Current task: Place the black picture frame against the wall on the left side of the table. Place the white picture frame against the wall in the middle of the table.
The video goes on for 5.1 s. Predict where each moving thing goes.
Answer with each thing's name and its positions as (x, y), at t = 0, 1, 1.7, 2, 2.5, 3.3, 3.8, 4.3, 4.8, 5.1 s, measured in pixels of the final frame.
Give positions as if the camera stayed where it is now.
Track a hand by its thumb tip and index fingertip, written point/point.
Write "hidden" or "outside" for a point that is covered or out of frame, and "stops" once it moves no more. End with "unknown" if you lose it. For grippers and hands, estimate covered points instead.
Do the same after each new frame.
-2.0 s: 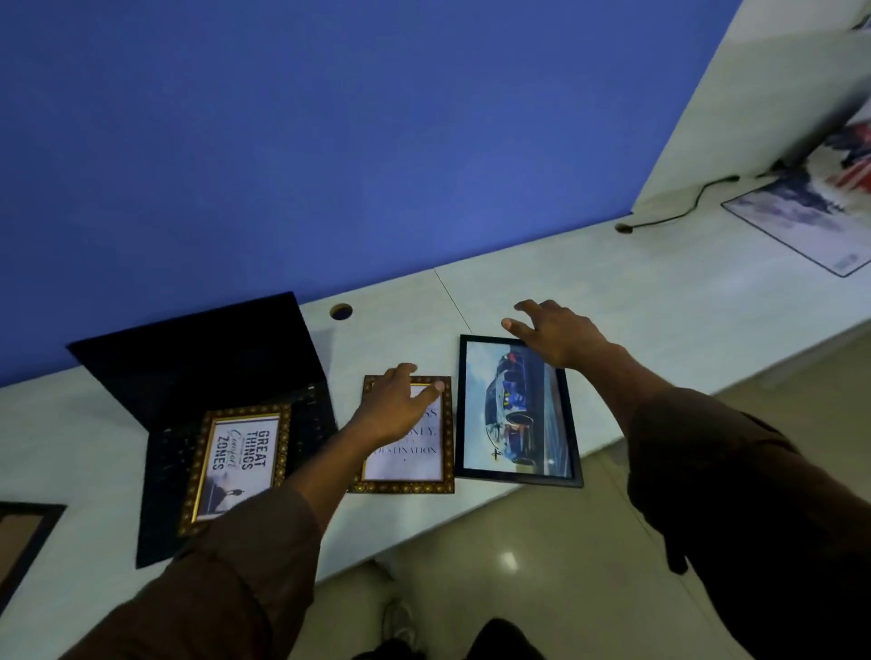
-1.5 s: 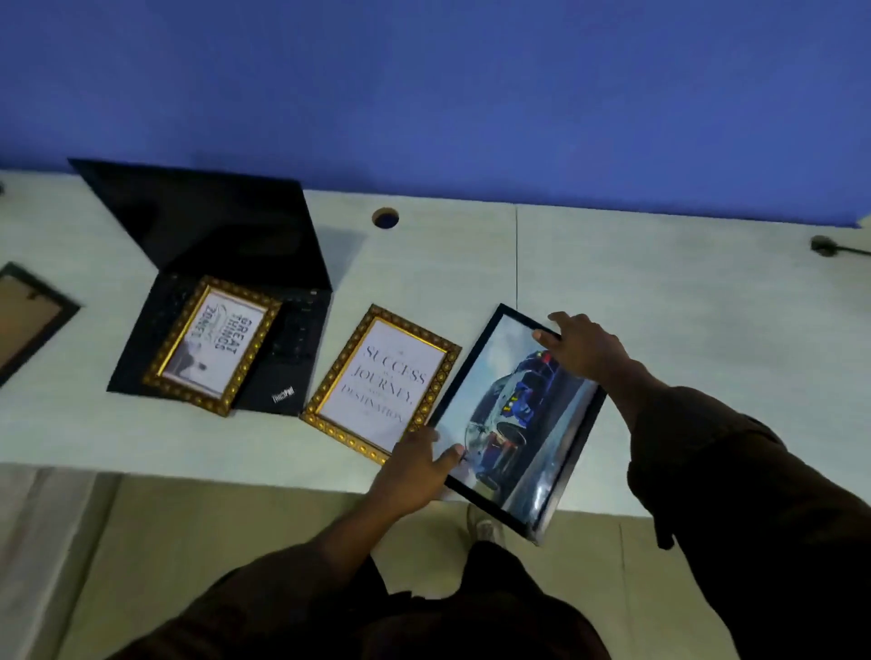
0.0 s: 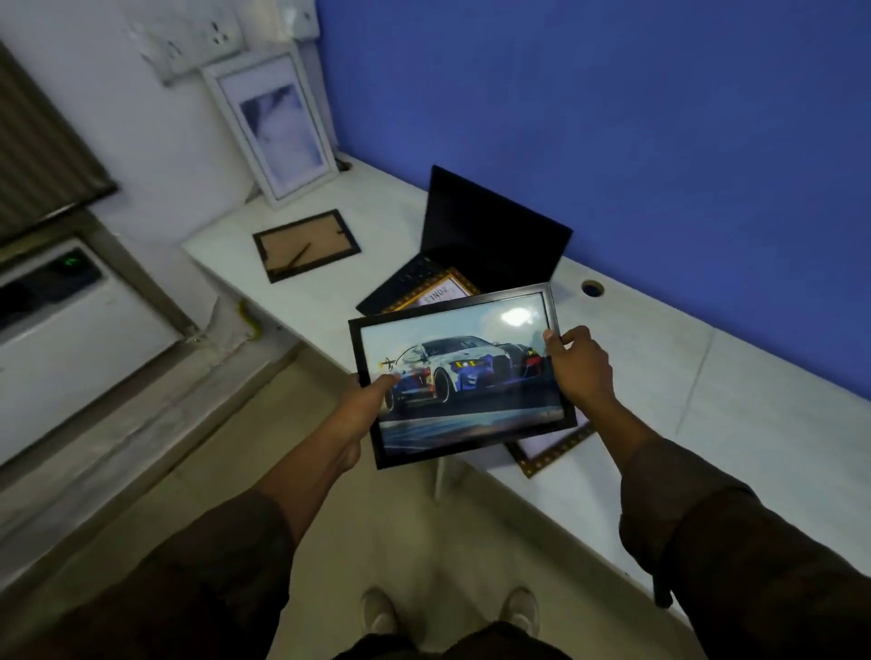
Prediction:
black picture frame with car photo: (463, 376) (303, 52) (396, 109) (412, 140) (414, 144) (423, 141) stops
left hand: (397, 371)/(387, 370) (232, 46)/(210, 33) (348, 100)/(342, 93) (368, 131)/(367, 124) (376, 136)/(375, 128) (353, 133)/(343, 135) (263, 155)/(259, 152) (251, 158)/(246, 159) (245, 156)/(246, 164) (223, 119)/(231, 115)
right hand: (550, 330)/(561, 344) (392, 45)/(408, 68) (436, 119)/(451, 138) (438, 150)/(456, 175) (437, 148)/(453, 164) (413, 119)/(444, 126) (317, 113)/(340, 115) (310, 106)/(317, 102) (316, 107)/(319, 109) (329, 122)/(334, 130)

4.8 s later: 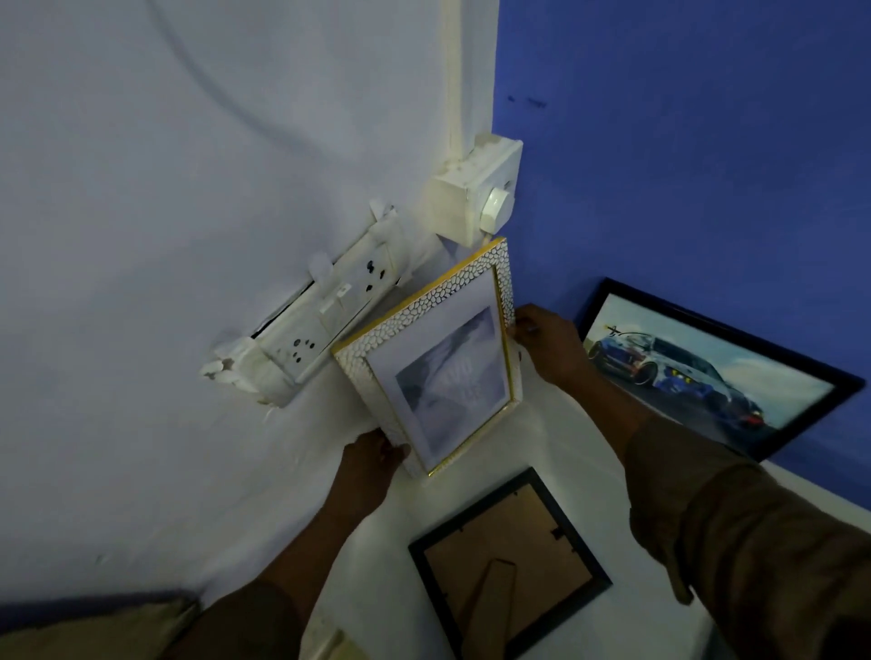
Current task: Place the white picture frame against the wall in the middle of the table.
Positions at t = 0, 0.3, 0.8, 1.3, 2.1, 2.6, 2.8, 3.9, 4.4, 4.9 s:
white patterned "Small Steps" picture frame: (441, 367) (490, 413) outside outside hidden hidden outside outside outside outside
left hand: (405, 447)/(401, 447) (408, 475)/(419, 458) outside unknown
right hand: (514, 330)/(513, 327) (579, 400)/(587, 410) outside unknown

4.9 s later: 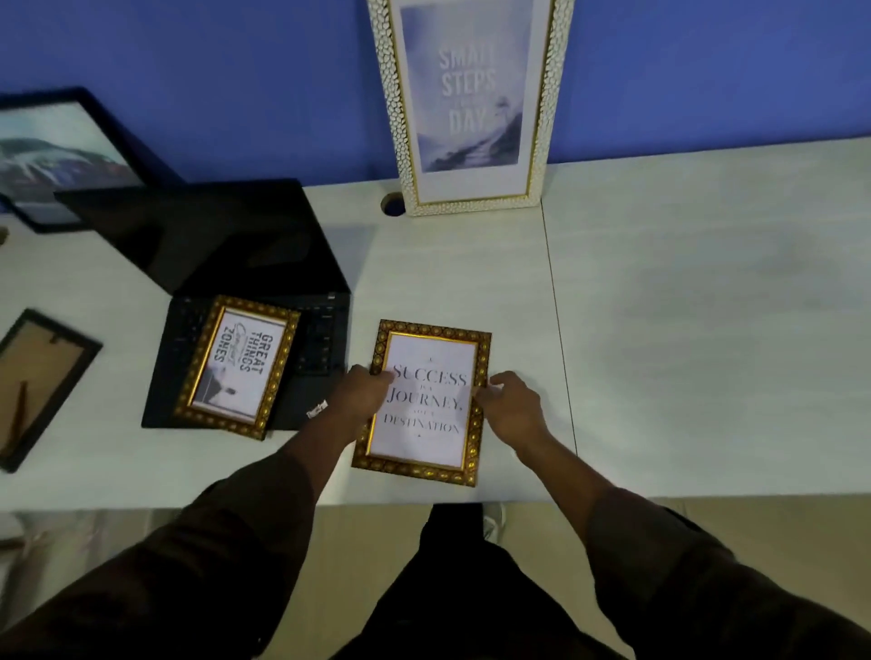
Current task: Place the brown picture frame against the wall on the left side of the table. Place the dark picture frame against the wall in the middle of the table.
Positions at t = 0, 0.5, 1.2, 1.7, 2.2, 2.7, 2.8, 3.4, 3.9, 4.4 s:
brown-gold "Success is a Journey" picture frame: (423, 401) (410, 394) (7, 382) outside outside outside outside outside stops
dark "Stay Focused" picture frame: (34, 385) (34, 385) (34, 385) (34, 385) (34, 385) (34, 385) (34, 385) (34, 385) (27, 392) outside
left hand: (393, 368)/(379, 384) (337, 403)/(349, 405) outside outside outside outside outside outside outside outside
right hand: (477, 387)/(487, 389) (464, 366)/(460, 372) outside outside outside outside outside (5, 306)/(17, 293) (30, 341)/(59, 330) outside

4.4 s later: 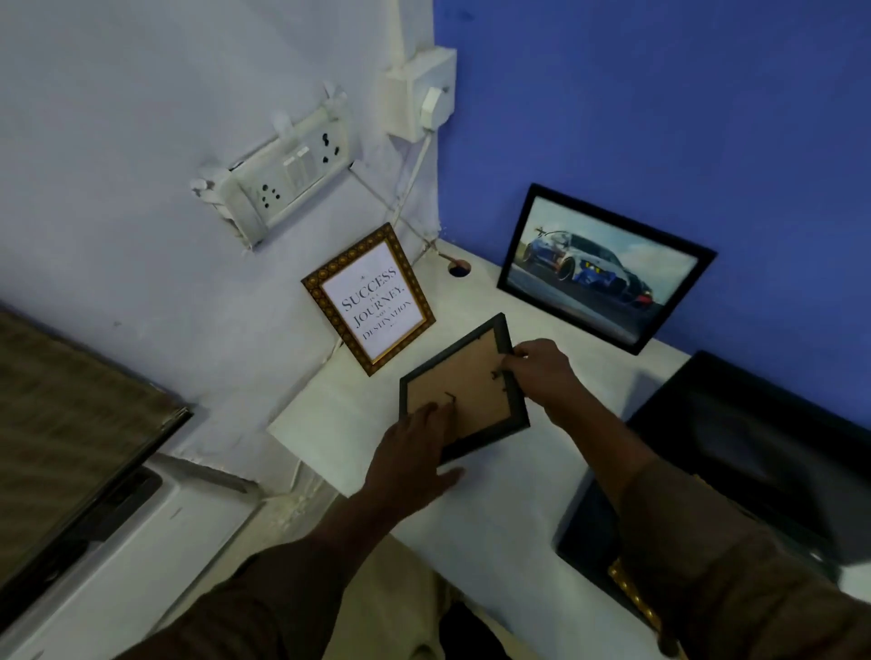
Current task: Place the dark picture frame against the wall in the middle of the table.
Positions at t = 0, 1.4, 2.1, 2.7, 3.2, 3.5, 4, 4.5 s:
dark "Stay Focused" picture frame: (463, 391) outside outside outside outside stops
left hand: (467, 466)/(449, 401) outside outside outside outside outside outside (713, 612)/(695, 610)
right hand: (502, 366)/(504, 370) outside outside outside outside outside outside outside

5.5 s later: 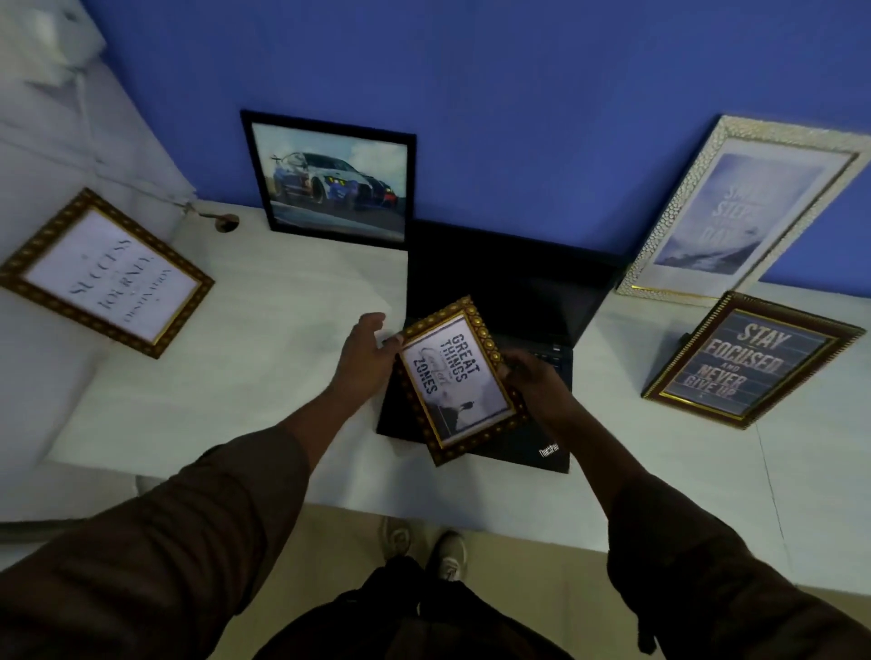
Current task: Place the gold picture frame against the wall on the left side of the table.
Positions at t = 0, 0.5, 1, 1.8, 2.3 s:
gold "Great Things" picture frame: (457, 380) (365, 340) (290, 336) (281, 307) (291, 320)
left hand: (401, 335)/(387, 320) (294, 341)/(298, 349) (166, 335)/(251, 345) (190, 286)/(229, 294) (199, 304)/(238, 312)
right hand: (502, 364)/(491, 362) (439, 321)/(418, 325) (337, 288)/(319, 301) (304, 237)/(280, 259) (309, 249)/(307, 271)

